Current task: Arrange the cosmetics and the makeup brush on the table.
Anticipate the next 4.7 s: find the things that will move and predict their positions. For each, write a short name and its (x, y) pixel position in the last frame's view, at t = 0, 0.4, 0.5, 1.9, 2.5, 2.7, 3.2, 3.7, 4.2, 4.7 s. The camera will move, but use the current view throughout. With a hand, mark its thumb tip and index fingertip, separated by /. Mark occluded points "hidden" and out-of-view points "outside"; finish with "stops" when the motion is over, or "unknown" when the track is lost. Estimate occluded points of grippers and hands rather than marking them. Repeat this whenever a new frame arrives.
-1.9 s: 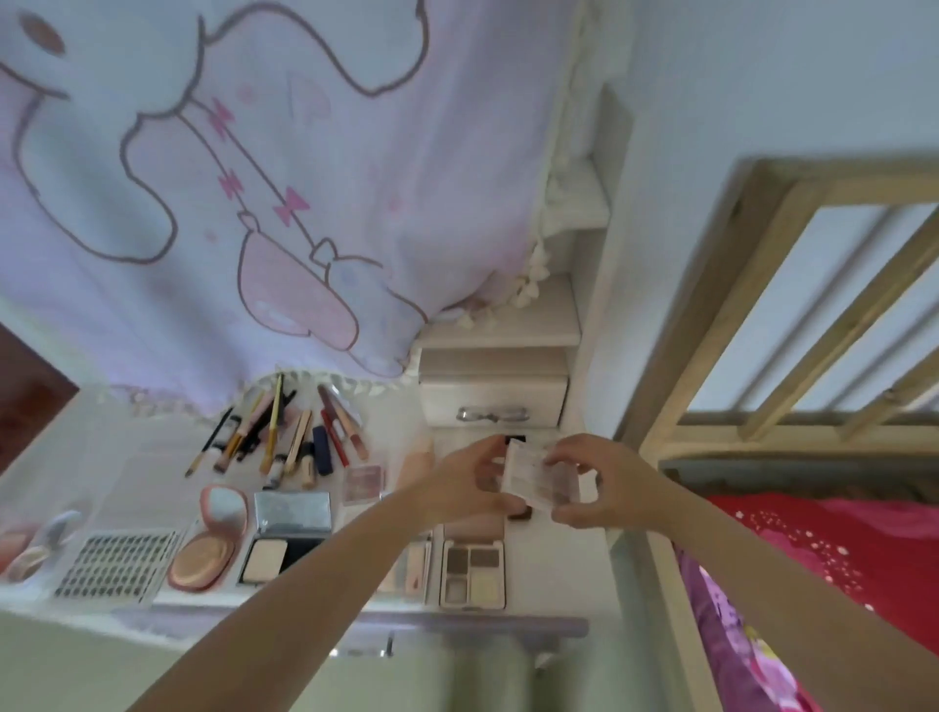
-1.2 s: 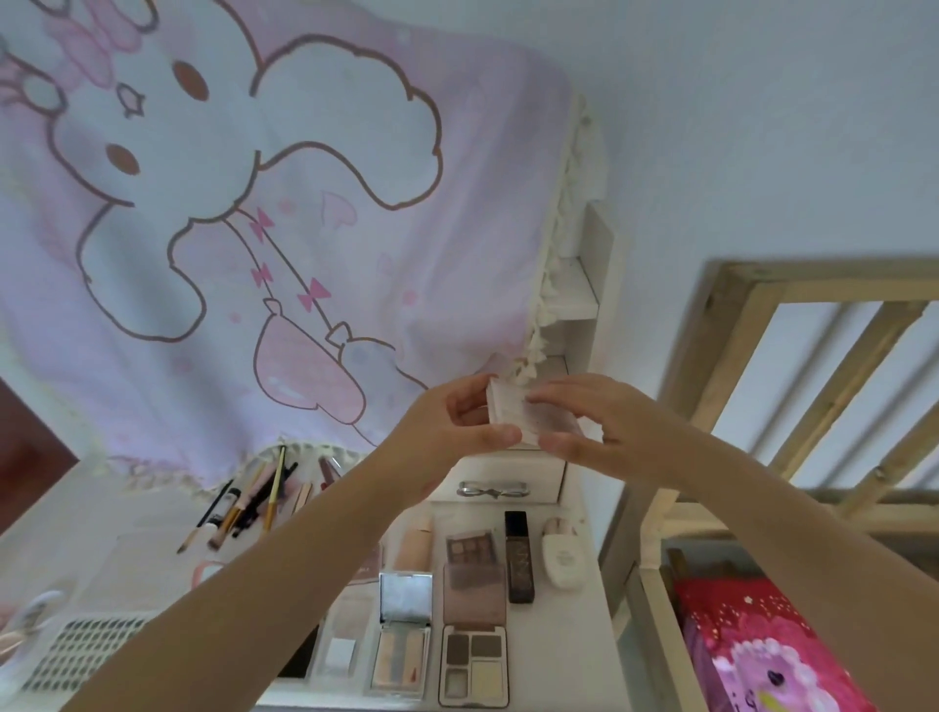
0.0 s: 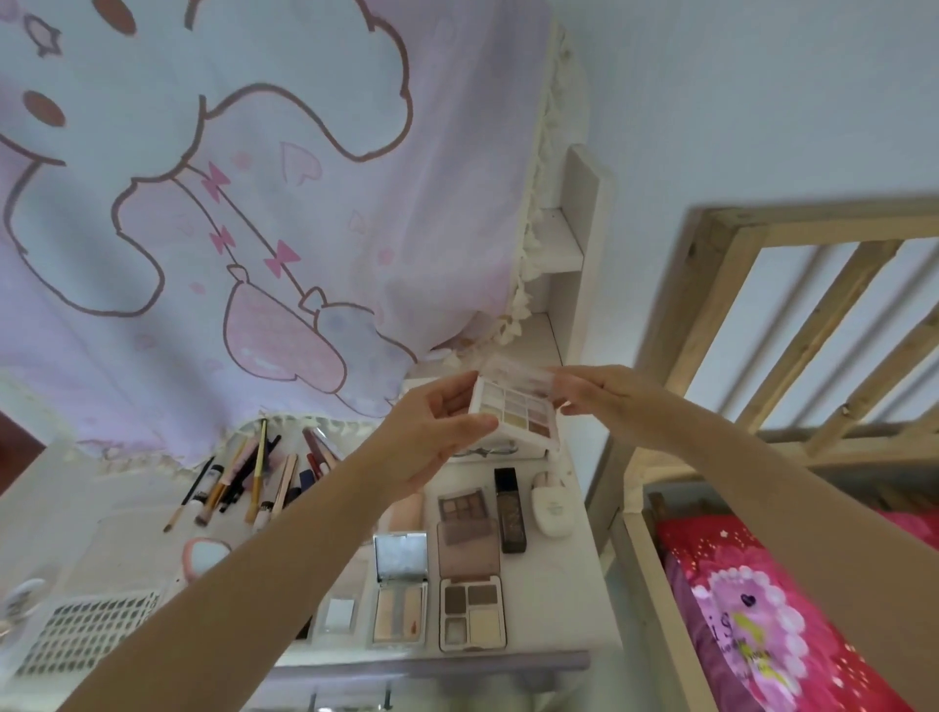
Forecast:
white nine-pan pastel palette with clear lid: (515, 408) (531, 554) (536, 594) (551, 619) stops
rounded cream-white bottle: (552, 506) (552, 506) (552, 506) (548, 505) (584, 495) (595, 479) (548, 395) (511, 330) (509, 343) (502, 362)
left hand: (496, 428)/(506, 380) (513, 583)/(508, 547) (523, 622)/(509, 585) (535, 638)/(519, 639) (505, 589)/(495, 580) (549, 545)/(523, 503) (537, 438)/(518, 396) (487, 313)/(499, 336) (495, 341)/(488, 328) (481, 353)/(486, 355)
right hand: (539, 380)/(506, 374) (557, 494)/(555, 506) (557, 533)/(562, 542) (545, 498)/(544, 489) (568, 477)/(585, 465) (589, 464)/(598, 450) (580, 374)/(580, 388) (558, 283)/(539, 305) (533, 322)/(533, 351) (540, 317)/(540, 380)

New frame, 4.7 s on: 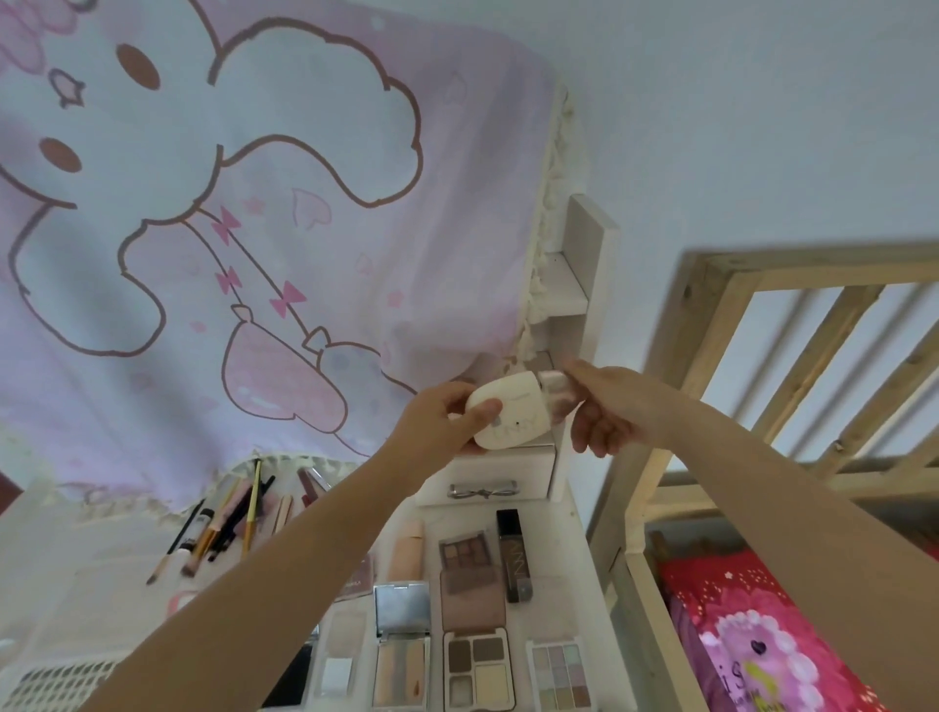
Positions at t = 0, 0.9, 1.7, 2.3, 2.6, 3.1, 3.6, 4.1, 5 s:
white nine-pan pastel palette with clear lid: (559, 675) (559, 675) (559, 675) (559, 675) (559, 675) (569, 686) (570, 679) (575, 639) (571, 644)
rounded cream-white bottle: (518, 408) (550, 524) (562, 534) (543, 538) stops
left hand: (493, 397)/(498, 399) (527, 514)/(535, 527) (560, 537)/(536, 532) (545, 574)/(529, 566) (524, 622)/(506, 618) (596, 695)/(523, 683) (600, 701)/(520, 663) (602, 653)/(525, 625) (514, 630)/(486, 610)
right hand: (550, 361)/(552, 424) (578, 505)/(565, 493) (560, 514)/(555, 510) (557, 520)/(550, 518) (579, 585)/(567, 580) (590, 622)/(574, 606) (593, 607)/(581, 600) (591, 572)/(579, 566) (518, 532)/(491, 530)

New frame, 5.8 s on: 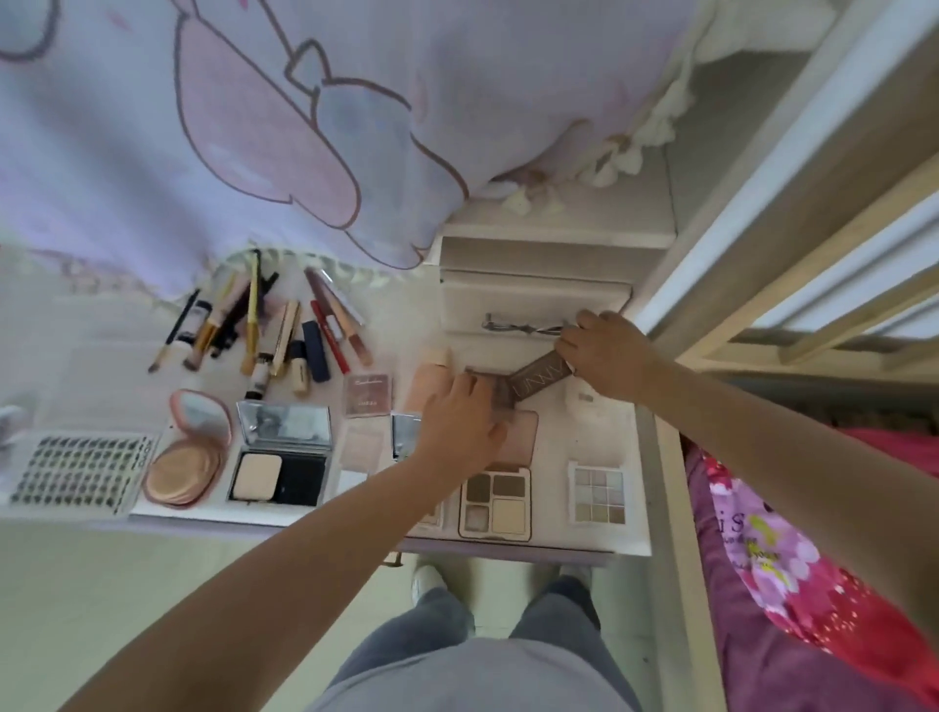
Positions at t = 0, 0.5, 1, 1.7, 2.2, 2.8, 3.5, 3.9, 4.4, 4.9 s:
brown UNNY pump bottle: (538, 376) (580, 297) (521, 197) (477, 209) (540, 335) (553, 353) (550, 363) stops
black square bottle cap: hidden (653, 280) (631, 207) (626, 219) (653, 318) (645, 331) (563, 337) stops
dark brown nine-pan eyeshadow palette: (494, 391) (494, 391) (494, 391) (494, 391) (494, 391) (494, 391) (494, 391) (476, 398) (479, 389) (456, 344)
left hand: (498, 415)/(485, 381) (588, 327)/(573, 256) (507, 264)/(479, 172) (474, 233)/(445, 198) (553, 353)/(540, 325) (570, 359)/(534, 349) (438, 365)/(425, 342) (394, 369)/(393, 350) (382, 375)/(386, 359) (428, 377)/(411, 326)
right hand: (588, 378)/(579, 361) (612, 288)/(607, 246) (566, 247)/(579, 184) (593, 252)/(614, 196) (638, 341)/(632, 298) (648, 351)/(638, 322) (561, 348)/(544, 308) (471, 392)/(471, 375) (477, 410)/(465, 365) (444, 349)/(441, 323)

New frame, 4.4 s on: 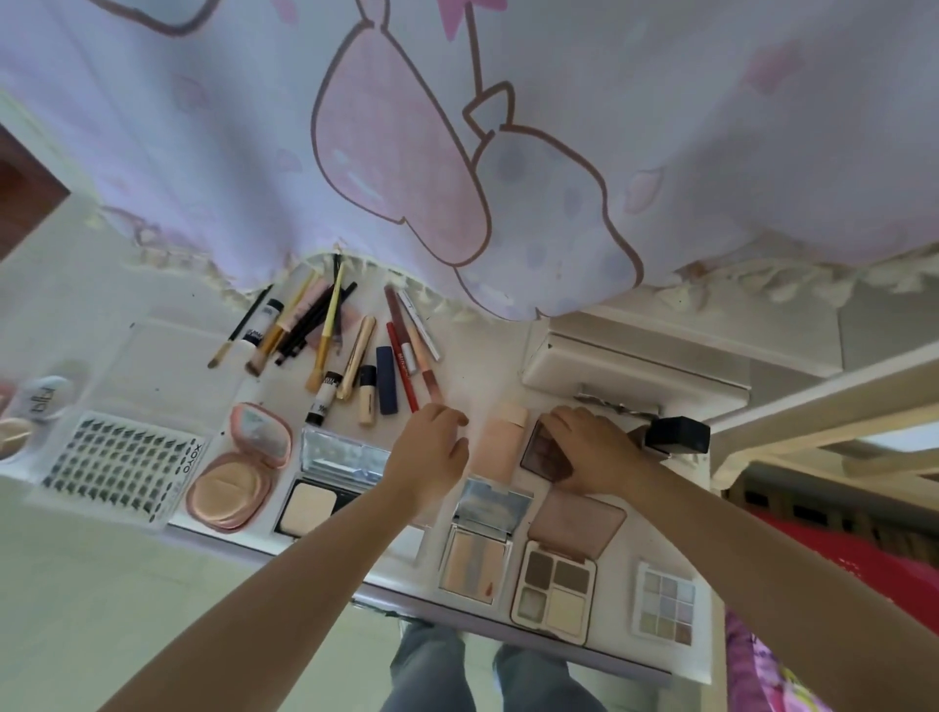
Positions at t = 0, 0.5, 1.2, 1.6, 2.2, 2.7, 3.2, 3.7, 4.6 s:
dark brown nine-pan eyeshadow palette: (546, 452) (551, 417) (618, 401) (610, 425) (574, 413) (547, 439) (568, 454) (547, 465) (550, 463)
peach cosmetic tube: (499, 443) (499, 443) (499, 443) (499, 443) (499, 443) hidden hidden hidden (511, 386)
left hand: (461, 430)/(464, 409) (519, 451)/(507, 388) (637, 439)/(610, 326) (631, 487)/(626, 383) (558, 461)/(571, 384) (527, 462)/(515, 427) (538, 448)/(532, 461) (509, 446)/(498, 425) (498, 417)/(488, 389)
right hand: (548, 482)/(540, 427) (546, 427)/(543, 394) (619, 372)/(603, 389) (602, 442)/(595, 406) (657, 397)/(626, 389) (622, 402)/(616, 405) (607, 408)/(595, 419) (610, 413)/(593, 416) (586, 399)/(585, 391)

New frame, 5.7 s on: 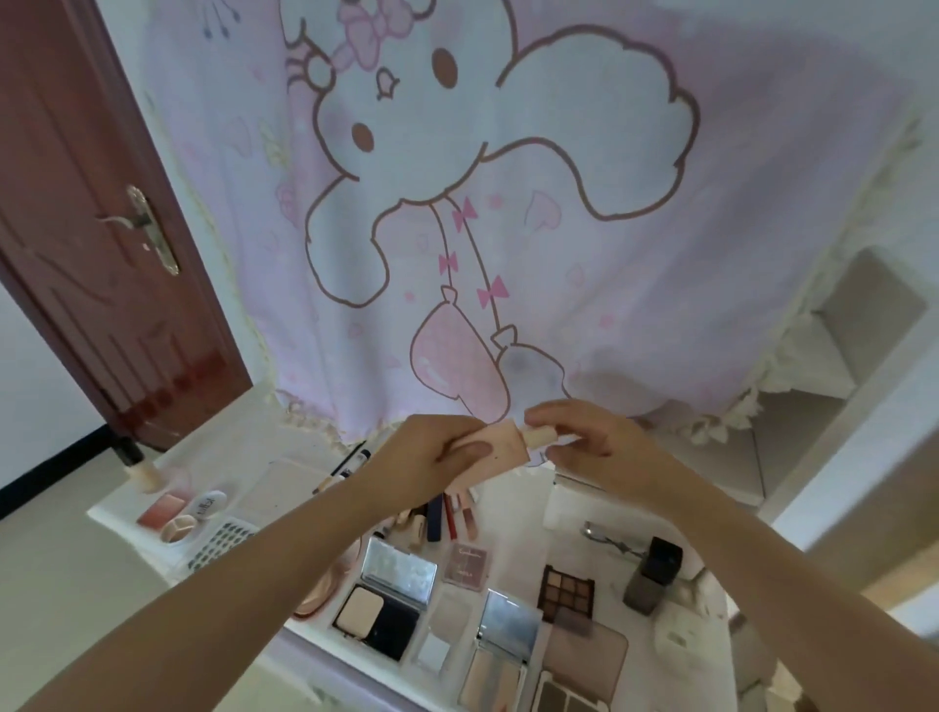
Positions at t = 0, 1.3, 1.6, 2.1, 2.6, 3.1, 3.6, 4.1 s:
peach cosmetic tube: (491, 452) (483, 512) (490, 519) (498, 546) stops
small pink four-pan palette: (467, 565) (467, 565) (464, 563) (461, 560) (457, 556) (462, 536) (456, 350) (452, 327)
left hand: (488, 436)/(472, 459) (491, 515)/(493, 524) (499, 532)/(498, 540) (492, 540)/(498, 546) (436, 526)/(444, 516) (419, 515)/(431, 494) (447, 386)/(463, 338) (446, 361)/(458, 307)
right hand: (537, 449)/(519, 422) (522, 503)/(521, 495) (529, 505)/(522, 506) (538, 542)/(534, 547) (464, 557)/(463, 540) (459, 561)/(465, 527) (450, 383)/(469, 352) (460, 363)/(468, 329)

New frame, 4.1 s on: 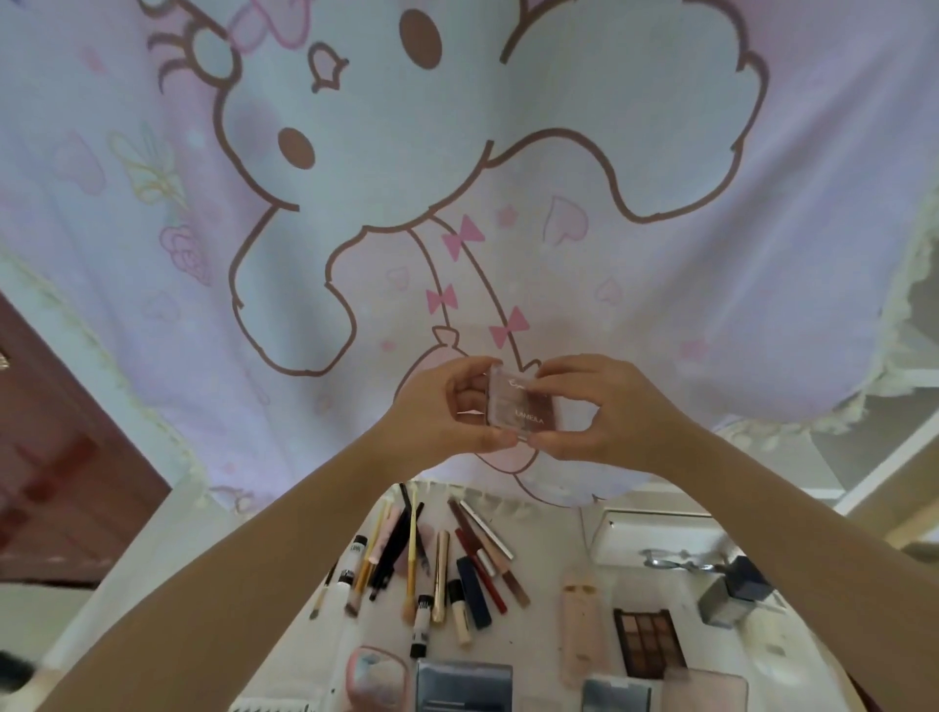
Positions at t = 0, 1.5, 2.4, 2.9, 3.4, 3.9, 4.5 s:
small pink four-pan palette: (521, 404) (524, 613) (526, 656) (529, 663) stops
peach lip gloss with brown cap: (508, 575) (508, 575) (508, 575) (497, 557) (484, 535) (513, 454) (537, 393)
left hand: (508, 445)/(513, 371) (518, 606)/(517, 604) (496, 636)/(492, 641) (452, 615)/(455, 606) (446, 574)/(441, 544) (482, 454)/(485, 439) (510, 389)/(510, 418)
right hand: (529, 443)/(522, 393) (539, 550)/(549, 566) (527, 576)/(540, 595) (506, 564)/(510, 573) (495, 531)/(493, 532) (539, 416)/(541, 445) (577, 330)/(563, 345)

